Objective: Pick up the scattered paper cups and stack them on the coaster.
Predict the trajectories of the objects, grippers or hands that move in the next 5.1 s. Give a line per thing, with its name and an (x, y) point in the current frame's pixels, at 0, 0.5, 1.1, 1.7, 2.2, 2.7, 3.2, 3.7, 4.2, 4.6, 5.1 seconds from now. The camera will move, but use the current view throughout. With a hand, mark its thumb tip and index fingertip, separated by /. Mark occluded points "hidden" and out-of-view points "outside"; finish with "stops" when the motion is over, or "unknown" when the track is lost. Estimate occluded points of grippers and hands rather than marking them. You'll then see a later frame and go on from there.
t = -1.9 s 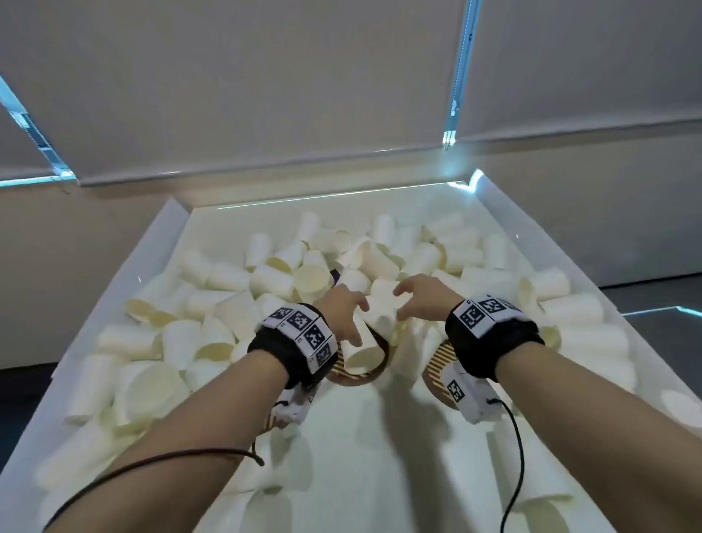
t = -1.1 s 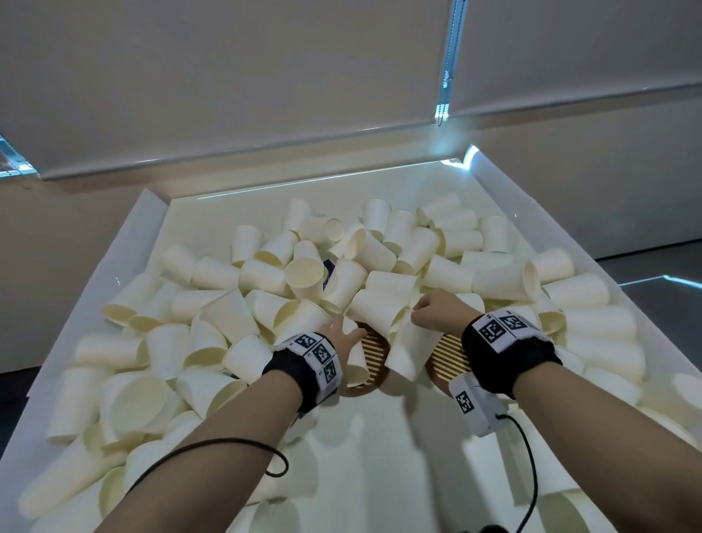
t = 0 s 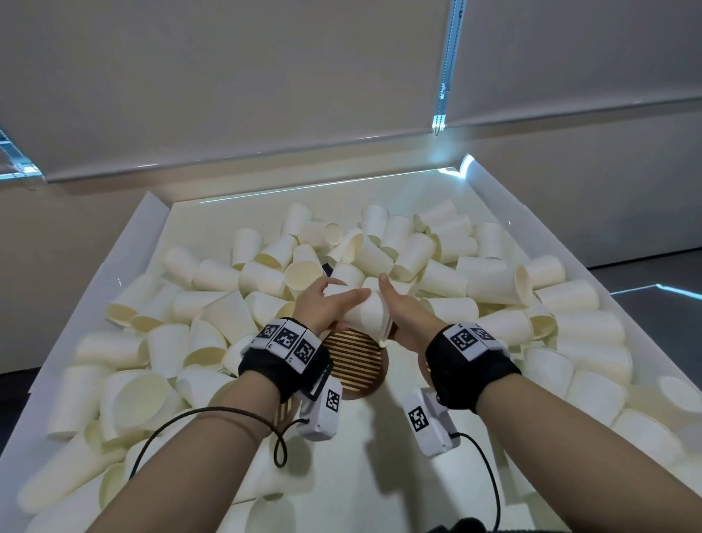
white paper cup: (362, 312) (353, 348) (347, 345) (347, 345) (347, 345) (347, 345) (347, 345) (347, 345) (347, 345) (347, 345) (345, 351)
white paper cup: hidden (301, 328) (314, 321) (363, 272) (453, 331) (463, 350) (453, 342) stops
white paper cup: (387, 290) (387, 290) (384, 290) (405, 280) hidden hidden hidden hidden hidden hidden hidden
white paper cup: hidden hidden hidden hidden (495, 366) (503, 367) (489, 298) (469, 271) (382, 218) (319, 308) hidden
white paper cup: hidden hidden hidden hidden hidden (373, 315) (371, 296) (348, 300) (321, 303) (294, 307) (261, 390)
left hand: (368, 288)/(349, 287) (360, 342)/(359, 319) (321, 327)/(307, 302) (364, 291)/(365, 249) (462, 320)/(456, 299) (467, 356)/(474, 328) (408, 306)/(413, 290) (393, 281)/(389, 279) (387, 269)/(380, 212) (303, 297)/(295, 284) (271, 380)/(274, 357)
right hand: (380, 272)/(361, 298) (383, 310)/(394, 325) (409, 286)/(401, 293) (424, 263)/(417, 269) (470, 296)/(465, 312) (493, 347)/(493, 343) (508, 272)/(517, 284) (494, 250)/(491, 263) (377, 218)/(375, 243) (313, 291)/(304, 300) (344, 334)/(333, 318)

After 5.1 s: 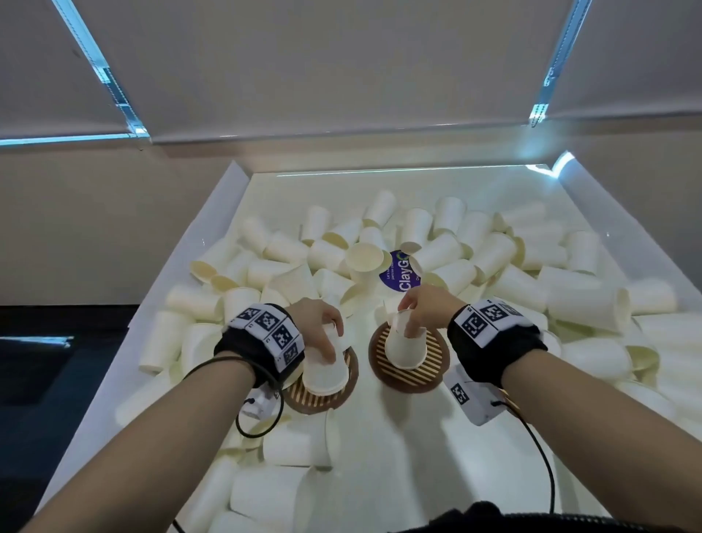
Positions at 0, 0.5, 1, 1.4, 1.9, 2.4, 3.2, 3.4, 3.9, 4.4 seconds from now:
white paper cup: hidden (348, 324) (354, 301) (359, 281) (365, 254) (342, 297) (321, 354) stops
white paper cup: hidden (402, 298) (402, 298) (405, 295) (422, 269) hidden hidden hidden hidden hidden
white paper cup: hidden hidden hidden hidden hidden hidden hidden hidden (260, 300) (319, 244)
white paper cup: hidden hidden hidden hidden hidden hidden (342, 318) (342, 318) (334, 287) hidden
left hand: (334, 357)/(339, 336) (350, 350)/(337, 318) (365, 316)/(369, 309) (366, 315)/(371, 307) (357, 231)/(339, 215) (341, 256)/(327, 259) (300, 352)/(300, 311) (286, 360)/(276, 333) (252, 285)/(252, 279) (357, 271)/(321, 220)
right hand: (411, 326)/(401, 307) (407, 323)/(405, 306) (430, 297)/(440, 282) (420, 299)/(434, 283) (453, 263)/(454, 248) (373, 279)/(368, 292) (358, 314)/(356, 313) (347, 302)/(352, 308) (363, 272)/(355, 263) (362, 268)/(351, 269)

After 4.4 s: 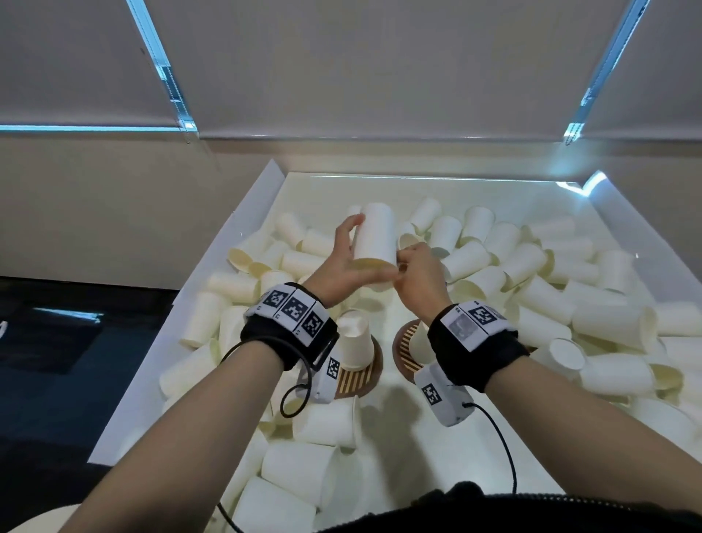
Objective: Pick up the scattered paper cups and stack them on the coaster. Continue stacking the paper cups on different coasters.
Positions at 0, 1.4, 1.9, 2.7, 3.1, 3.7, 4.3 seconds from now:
white paper cup: (375, 236) (353, 307) (353, 356) (353, 356) (353, 356) (353, 356) hidden
white paper cup: (327, 423) (327, 423) (327, 423) (303, 361) (295, 370) (335, 332) (346, 357)
white paper cup: (301, 473) (301, 473) (301, 473) (301, 473) (329, 412) (356, 331) hidden
left hand: (398, 267)/(365, 218) (363, 342)/(344, 300) (327, 382)/(315, 375) (315, 386)/(299, 357) (309, 360)/(289, 342) (354, 302)/(331, 283) (306, 394)/(306, 349)
right hand: (399, 266)/(388, 266) (358, 333)/(364, 306) (347, 409)/(362, 413) (319, 447)/(340, 438) (352, 394)/(343, 391) (350, 291)/(337, 306) (353, 375)/(360, 369)

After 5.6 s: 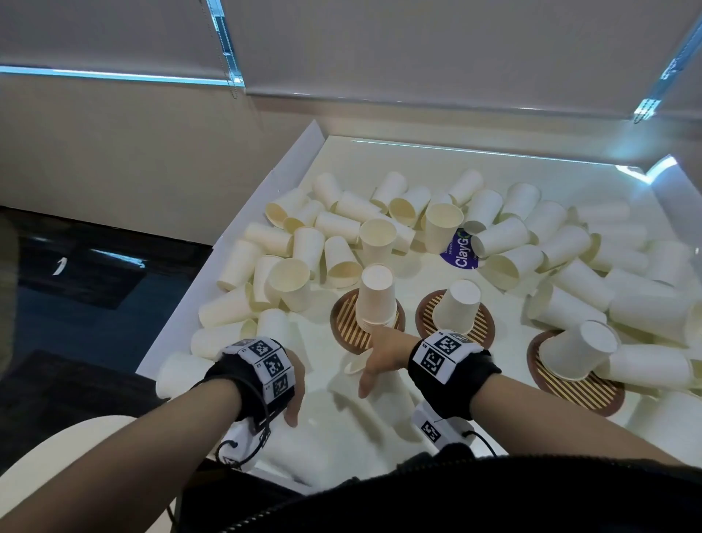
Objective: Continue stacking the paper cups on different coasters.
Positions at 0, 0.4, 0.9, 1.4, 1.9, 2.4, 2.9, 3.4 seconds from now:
white paper cup: (291, 451) (348, 330) (380, 276) (358, 263) (369, 300) (360, 309) stops
white paper cup: (360, 368) (377, 369) (406, 314) hidden hidden hidden hidden hidden
white paper cup: (308, 251) (308, 251) (308, 251) (308, 251) (308, 246) (346, 226) (405, 227) (423, 231)
white paper cup: (341, 262) (341, 262) (341, 262) (341, 262) (341, 262) (351, 258) (361, 255) (373, 208)
left hand: (297, 426)/(283, 408) (338, 300)/(348, 302) (387, 245)/(396, 241) (337, 247)/(346, 254) (297, 280)/(294, 262) (326, 200)/(325, 221) (354, 266)/(356, 251) (341, 196)/(347, 191)
right hand: (357, 393)/(368, 352) (371, 384)/(373, 364) (364, 291)/(381, 258) (357, 269)/(367, 228) (356, 289)/(370, 248) (340, 248)/(373, 216) (406, 245)/(426, 221) (424, 252)/(438, 224)

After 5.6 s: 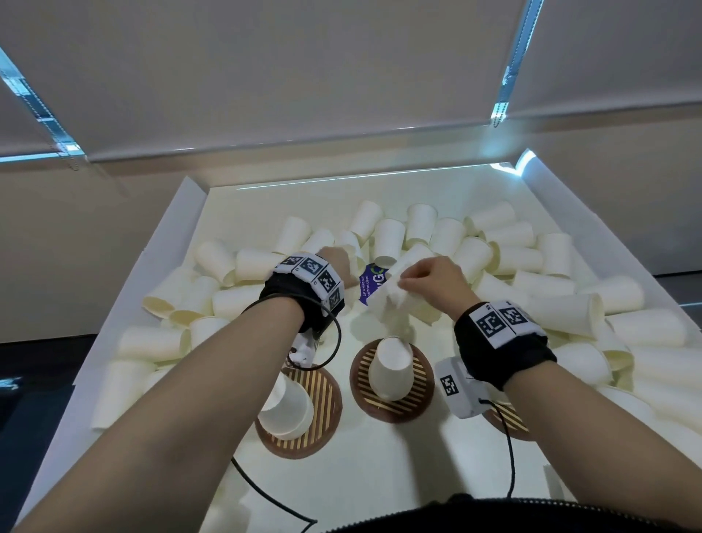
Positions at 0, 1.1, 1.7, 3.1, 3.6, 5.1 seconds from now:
white paper cup: (349, 264) (365, 317) (356, 331) (400, 378) (400, 369) (400, 369)
white paper cup: (397, 286) (407, 268) (401, 287) hidden hidden hidden
white paper cup: hidden hidden hidden (241, 311) hidden (343, 297)
white paper cup: hidden hidden hidden (417, 274) (413, 268) (381, 236)
left hand: (354, 279)/(344, 281) (375, 309)/(365, 303) (394, 317)/(379, 304) (409, 381)/(412, 352) (297, 300)/(277, 298) (373, 281)/(355, 268)
right hand: (402, 279)/(401, 281) (444, 250)/(417, 251) (417, 255)/(401, 259) (408, 321)/(394, 321) (407, 290)/(404, 293) (406, 208)/(395, 210)

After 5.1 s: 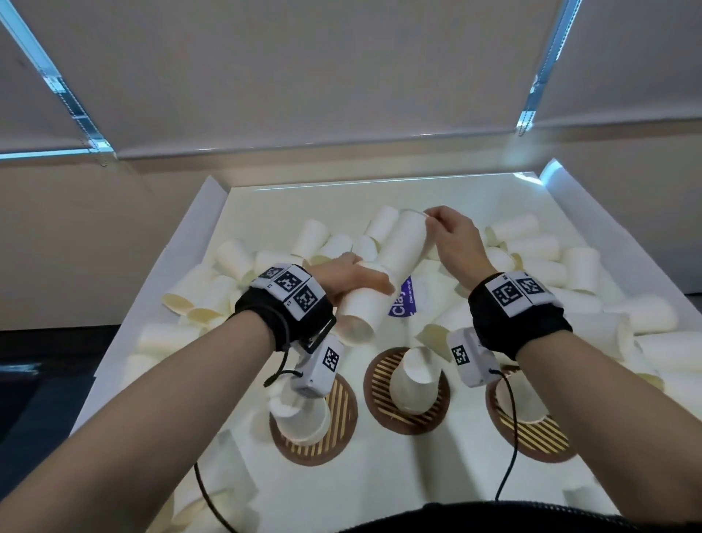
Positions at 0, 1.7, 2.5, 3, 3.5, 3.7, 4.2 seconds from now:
white paper cup: (521, 396) (521, 396) (521, 396) (521, 396) (529, 381) (557, 324) (536, 317)
white paper cup: (364, 306) (321, 379) hidden hidden hidden hidden hidden
white paper cup: (404, 244) (407, 362) (402, 349) hidden hidden hidden hidden
white paper cup: hidden (472, 324) (459, 330) (486, 309) (472, 297) (456, 259) (473, 267)
left hand: (394, 290)/(375, 275) (317, 364)/(326, 346) (406, 339)/(417, 317) (487, 330)/(460, 287) (480, 304)/(439, 267) (457, 274)/(434, 260) (510, 297)/(463, 253)
right hand: (430, 217)/(418, 219) (410, 357)/(391, 326) (471, 319)/(460, 300) (499, 314)/(485, 311) (517, 365)/(515, 345) (557, 301)/(549, 303) (529, 284)/(504, 294)

